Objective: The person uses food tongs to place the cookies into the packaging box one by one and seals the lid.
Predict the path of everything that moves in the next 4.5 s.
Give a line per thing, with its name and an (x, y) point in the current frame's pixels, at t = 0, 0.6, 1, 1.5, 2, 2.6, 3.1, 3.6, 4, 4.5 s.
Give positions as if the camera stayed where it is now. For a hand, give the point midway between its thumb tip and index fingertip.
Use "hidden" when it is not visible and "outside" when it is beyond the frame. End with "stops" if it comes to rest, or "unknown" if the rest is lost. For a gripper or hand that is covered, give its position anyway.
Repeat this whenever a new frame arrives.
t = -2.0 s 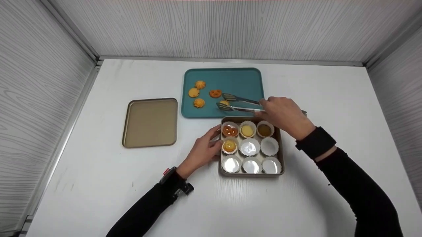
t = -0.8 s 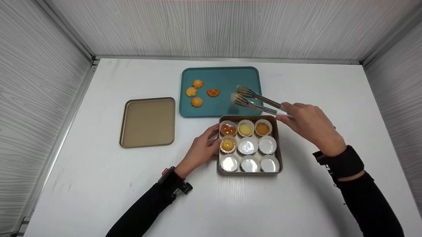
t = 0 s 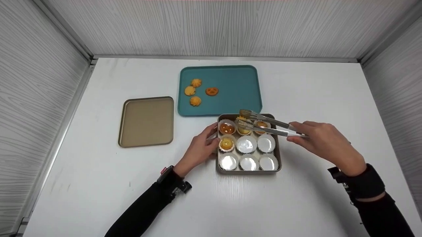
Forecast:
metal food tongs: (280, 128) (286, 140) (287, 144) (287, 144) (284, 140) (269, 108) (258, 100) (251, 94) (246, 89) (241, 87)
round yellow cookie: (242, 120) (245, 137) (246, 144) stops
right hand: (286, 132) (290, 142) (292, 144) (291, 144) (288, 140) (273, 110) (262, 100) (253, 94) (247, 88) (242, 88)

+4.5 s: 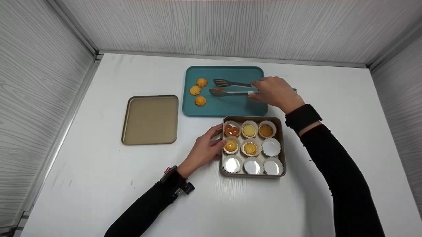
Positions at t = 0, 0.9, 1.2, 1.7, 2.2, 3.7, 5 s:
metal food tongs: (248, 89) (254, 93) (256, 94) (258, 96) (266, 98) (301, 126) (314, 143)
brown pretzel-shaped cookie: (218, 91) (223, 90) (224, 90) (225, 89) (231, 88) (259, 114) (268, 134)
right hand: (248, 90) (255, 95) (256, 95) (258, 97) (268, 100) (304, 129) (316, 144)

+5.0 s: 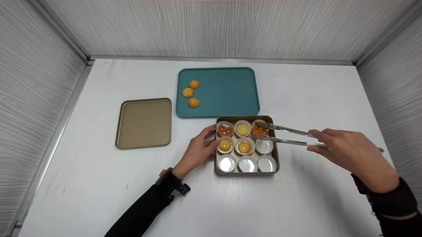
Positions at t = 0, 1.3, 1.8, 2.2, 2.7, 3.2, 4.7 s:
metal food tongs: (305, 138) (309, 147) (306, 149) (303, 140) (276, 116) (251, 104) (223, 100)
brown pretzel-shaped cookie: (260, 132) (265, 143) (263, 146) stops
right hand: (306, 139) (312, 149) (307, 148) (303, 138) (279, 115) (254, 105) (226, 102)

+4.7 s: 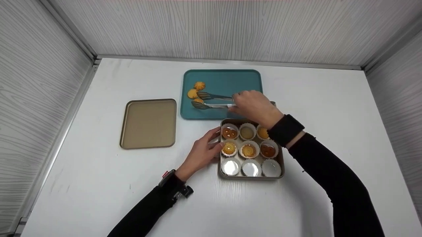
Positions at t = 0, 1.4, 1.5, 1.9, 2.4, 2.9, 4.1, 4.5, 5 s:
metal food tongs: (229, 102) (243, 103) (246, 103) (255, 102) (263, 107) (268, 113) (284, 139) (281, 152) (280, 158)
golden swirl cookie: (198, 102) (210, 100) (212, 99) (218, 95) (222, 99) (225, 104) (236, 134) (232, 151) (233, 158)
right hand: (231, 105) (245, 105) (247, 106) (256, 103) (265, 111) (271, 116) (287, 141) (285, 152) (284, 157)

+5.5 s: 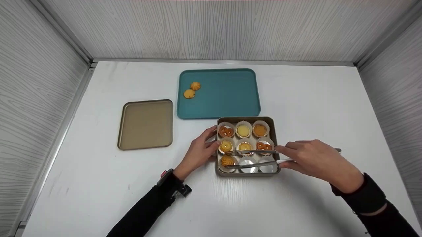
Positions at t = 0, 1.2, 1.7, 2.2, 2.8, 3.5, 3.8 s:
metal food tongs: (273, 157) (273, 157) (272, 158) (270, 142) (256, 104) (236, 88) (228, 88)
right hand: (275, 156) (274, 155) (273, 155) (273, 141) (260, 103) (239, 91) (231, 92)

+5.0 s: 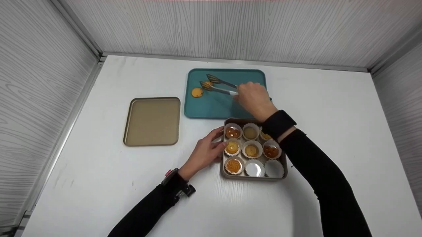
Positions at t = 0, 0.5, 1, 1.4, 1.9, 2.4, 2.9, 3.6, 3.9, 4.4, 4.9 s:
metal food tongs: (234, 90) (249, 97) (258, 99) (258, 100) (259, 101) (261, 103) (262, 102) (263, 103) (265, 103) (266, 103) (270, 106)
golden swirl cookie: (208, 85) (222, 89) (226, 94) (226, 94) (228, 92) (230, 92) (229, 93) (230, 94) (230, 97) (233, 93) (237, 93)
right hand: (235, 94) (251, 101) (259, 105) (260, 106) (260, 105) (262, 107) (263, 106) (263, 106) (266, 108) (267, 107) (271, 109)

